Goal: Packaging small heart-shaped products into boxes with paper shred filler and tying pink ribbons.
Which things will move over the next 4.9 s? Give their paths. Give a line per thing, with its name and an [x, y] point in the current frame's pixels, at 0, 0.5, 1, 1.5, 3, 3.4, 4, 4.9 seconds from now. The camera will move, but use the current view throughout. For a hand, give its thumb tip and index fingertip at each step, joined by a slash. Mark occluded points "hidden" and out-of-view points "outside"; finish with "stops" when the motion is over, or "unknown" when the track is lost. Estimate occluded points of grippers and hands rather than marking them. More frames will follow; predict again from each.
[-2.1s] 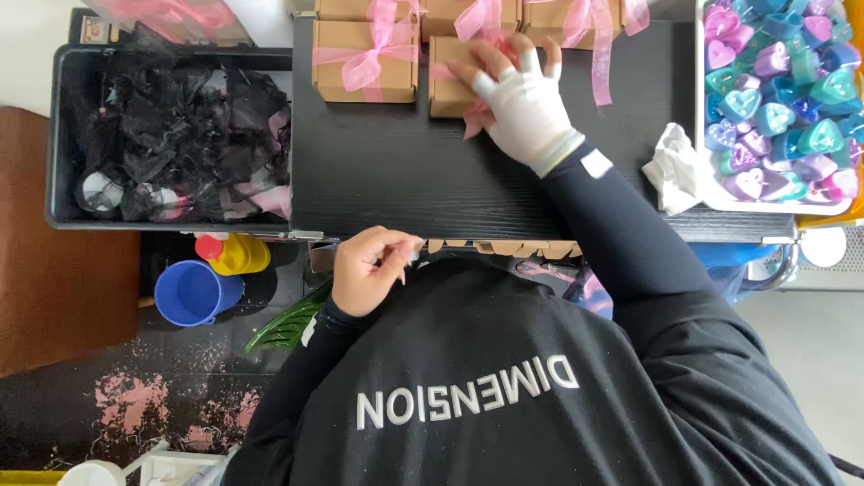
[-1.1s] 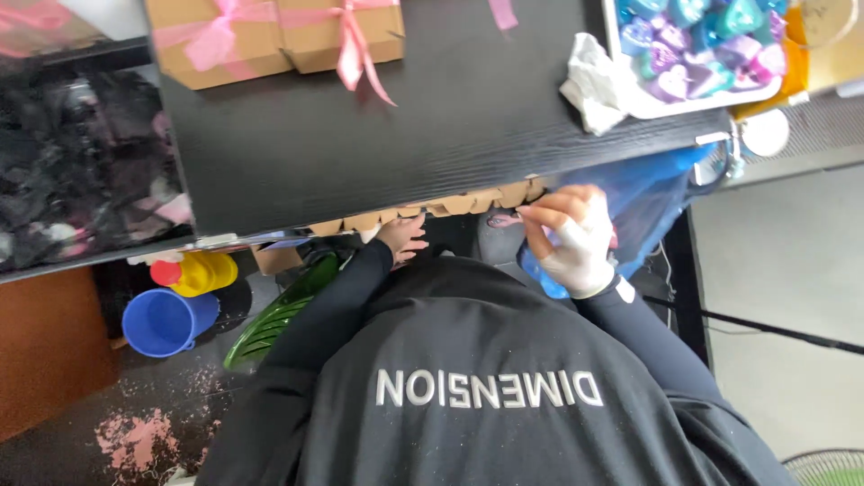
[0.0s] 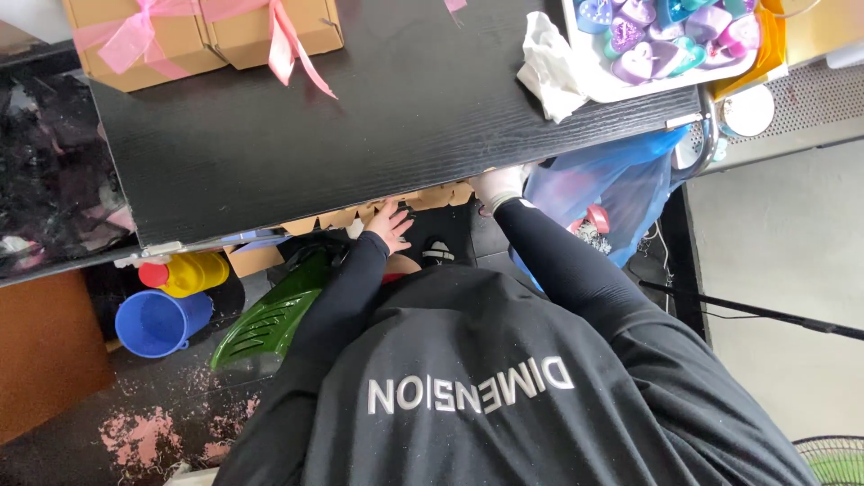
open cardboard mailer box: hidden [492, 193] [516, 242] [448, 189] [395, 83] stops
left hand: [387, 198]/[397, 204] [413, 229]/[413, 228] [493, 280]/[494, 191] [442, 250]/[381, 148] [549, 243]/[565, 235] [490, 181]/[489, 171] [475, 163]/[474, 159] [465, 169]/[463, 168]
right hand: [459, 173]/[475, 153] [502, 225]/[534, 171] [516, 291]/[510, 209] [457, 276]/[462, 221] [452, 212]/[459, 208] [459, 224]/[447, 215] [480, 220]/[471, 191] [499, 210]/[484, 170]

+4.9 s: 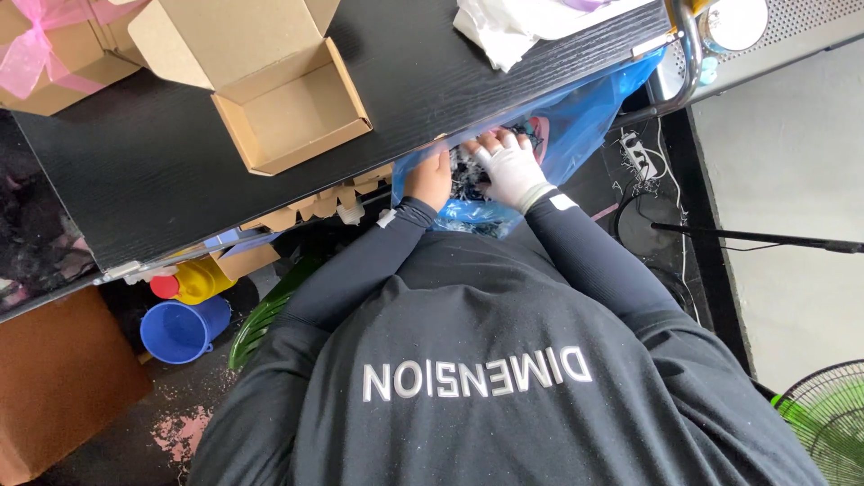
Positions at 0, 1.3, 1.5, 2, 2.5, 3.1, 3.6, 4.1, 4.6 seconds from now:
bunch of black, white and blue paper shreds: [470, 167] [467, 168] [468, 163] [491, 156] [498, 150] [488, 159] [525, 162] [492, 175] [461, 203]
left hand: [446, 149]/[446, 148] [472, 196]/[449, 169] [478, 193]/[461, 151] [458, 186]/[452, 180] [440, 187]/[448, 178] [453, 187]/[444, 148] [424, 178]/[422, 149] [428, 206]/[428, 190] [411, 203]/[424, 180]
right hand: [486, 189]/[463, 148] [470, 177]/[469, 156] [473, 156]/[473, 134] [507, 125]/[491, 121] [501, 161]/[507, 136] [495, 172]/[488, 146] [528, 152]/[531, 133] [495, 163]/[494, 147] [477, 184]/[470, 168]

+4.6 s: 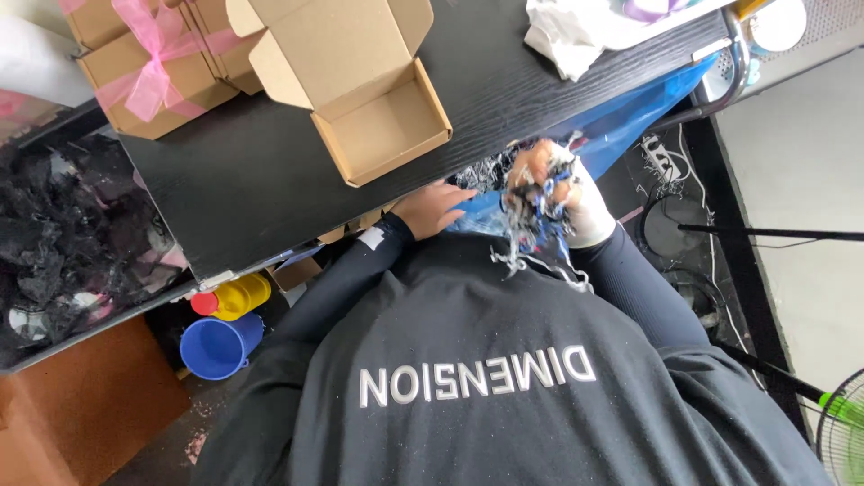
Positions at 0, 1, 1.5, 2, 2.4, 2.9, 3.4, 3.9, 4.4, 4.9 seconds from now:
bunch of black, white and blue paper shreds: [537, 209] [529, 159] [634, 140] [544, 195] [422, 199] [370, 174] [350, 210] [347, 200] [344, 191] [320, 196]
left hand: [463, 214]/[474, 192] [482, 186]/[496, 196] [500, 186]/[500, 182] [489, 197]/[517, 182] [384, 167]/[441, 149] [353, 167]/[356, 122] [269, 181]/[314, 98] [351, 169]/[383, 138] [332, 181]/[365, 124] [288, 175]/[302, 163]
right hand: [558, 190]/[542, 177] [549, 159]/[543, 125] [679, 132]/[670, 97] [574, 181]/[559, 152] [424, 212]/[406, 183] [411, 279]/[368, 229] [365, 231]/[325, 175] [370, 221]/[308, 195] [363, 273]/[317, 223] [397, 186]/[395, 133]

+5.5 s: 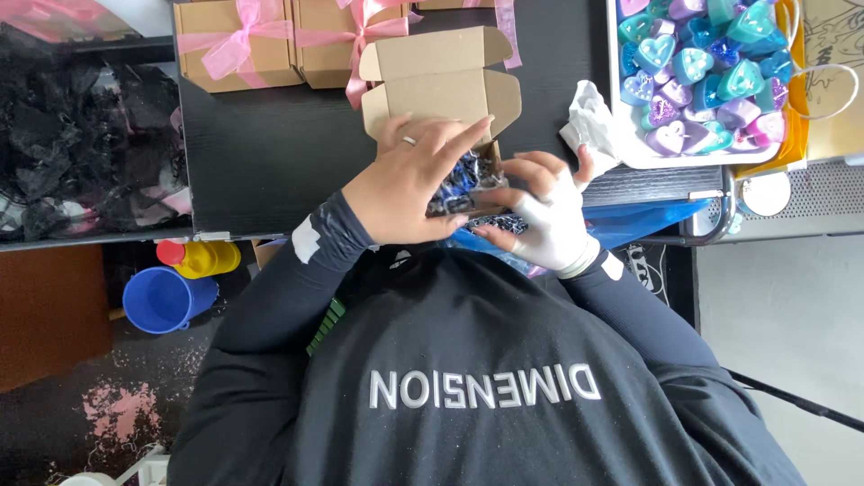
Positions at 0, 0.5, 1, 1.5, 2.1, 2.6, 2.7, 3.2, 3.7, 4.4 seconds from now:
open cardboard mailer box: [448, 155] [449, 160] [450, 164] [453, 165] [453, 167] [453, 163] [461, 154] [454, 153] [463, 155] [464, 168]
bunch of black, white and blue paper shreds: [463, 181] [446, 183] [450, 188] [444, 189] [446, 188] [435, 191] [437, 183] [447, 175] [449, 173] [464, 184]
small black mesh pouch: hidden hidden hidden [439, 155] [441, 133] [431, 143] [371, 135] hidden hidden hidden
left hand: [464, 219]/[476, 118] [433, 219]/[428, 197] [438, 234]/[423, 207] [440, 161]/[428, 155] [402, 131]/[390, 139] [380, 150]/[378, 155] [327, 146]/[326, 148] [136, 185]/[127, 197] [270, 161]/[258, 151] [453, 234]/[436, 210]
right hand: [477, 228]/[490, 201] [466, 232]/[472, 197] [475, 244]/[482, 201] [455, 244]/[450, 202] [463, 245]/[470, 197] [425, 226]/[428, 175] [425, 226]/[427, 177] [456, 226]/[461, 196] [458, 229]/[459, 202] [475, 237]/[485, 212]

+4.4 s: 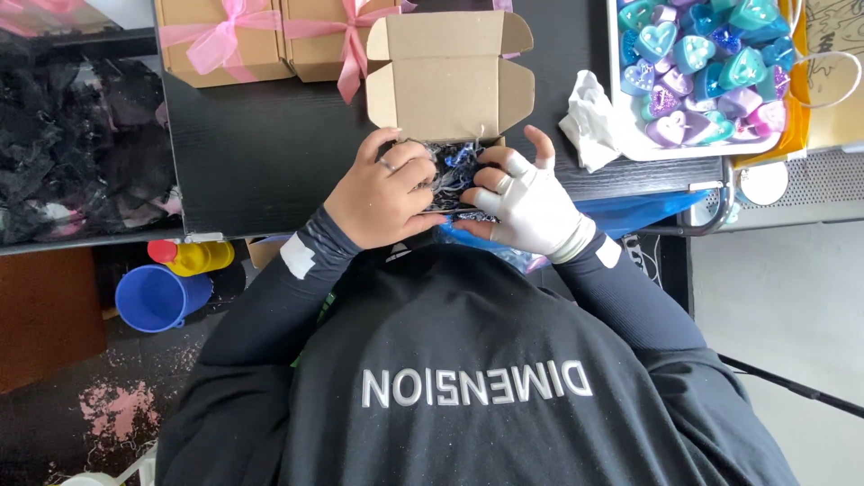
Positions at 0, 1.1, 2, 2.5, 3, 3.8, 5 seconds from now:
open cardboard mailer box: [451, 157] [451, 158] [452, 157] [451, 152] [446, 154] [440, 137] [440, 125]
bunch of black, white and blue paper shreds: [451, 173] [454, 174] [449, 175] [448, 174] [445, 174] [443, 142] [443, 142]
crumpled white tissue: [590, 121] [590, 121] [590, 121] [590, 121] [590, 121] [574, 132] [654, 191]
left hand: [441, 224]/[423, 201] [452, 223]/[434, 216] [450, 220]/[433, 183] [441, 187]/[430, 165] [441, 209]/[411, 175] [446, 202]/[435, 193] [539, 247]/[558, 217]
right hand: [464, 227]/[473, 201] [476, 234]/[487, 195] [467, 252]/[470, 174] [464, 239]/[472, 180] [473, 235]/[494, 201] [570, 145]/[587, 139] [662, 145]/[701, 120]

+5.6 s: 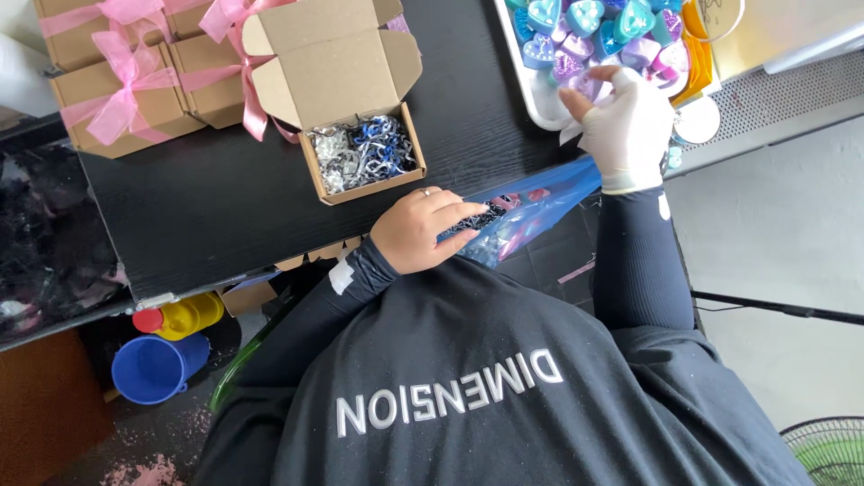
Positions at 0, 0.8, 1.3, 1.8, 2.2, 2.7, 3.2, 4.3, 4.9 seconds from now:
crumpled white tissue: [572, 132] [449, 195] [414, 214] [423, 225] [411, 249] [415, 200] [454, 235] [566, 119] [542, 151]
lilac heart-shaped piece: [587, 86] [404, 191] [415, 225] [412, 216] [390, 201] [422, 213] [436, 226] [307, 195] hidden
purple and teal heart-shaped piece: [572, 90] [572, 90] [572, 90] [572, 90] [572, 90] [572, 90] hidden hidden [504, 125]
left hand: [474, 233]/[484, 206] [387, 204]/[408, 176] [392, 222]/[377, 163] [398, 221]/[395, 157] [368, 213]/[388, 174] [421, 227]/[419, 190] [445, 247]/[436, 200] [321, 205]/[296, 178] [320, 203]/[290, 181]
right hand: [561, 96]/[594, 77] [444, 235]/[451, 132] [428, 235]/[408, 194] [431, 245]/[432, 223] [425, 279]/[411, 271] [450, 193]/[404, 153] [454, 203]/[420, 197] [545, 86]/[595, 68] [490, 153]/[542, 120]

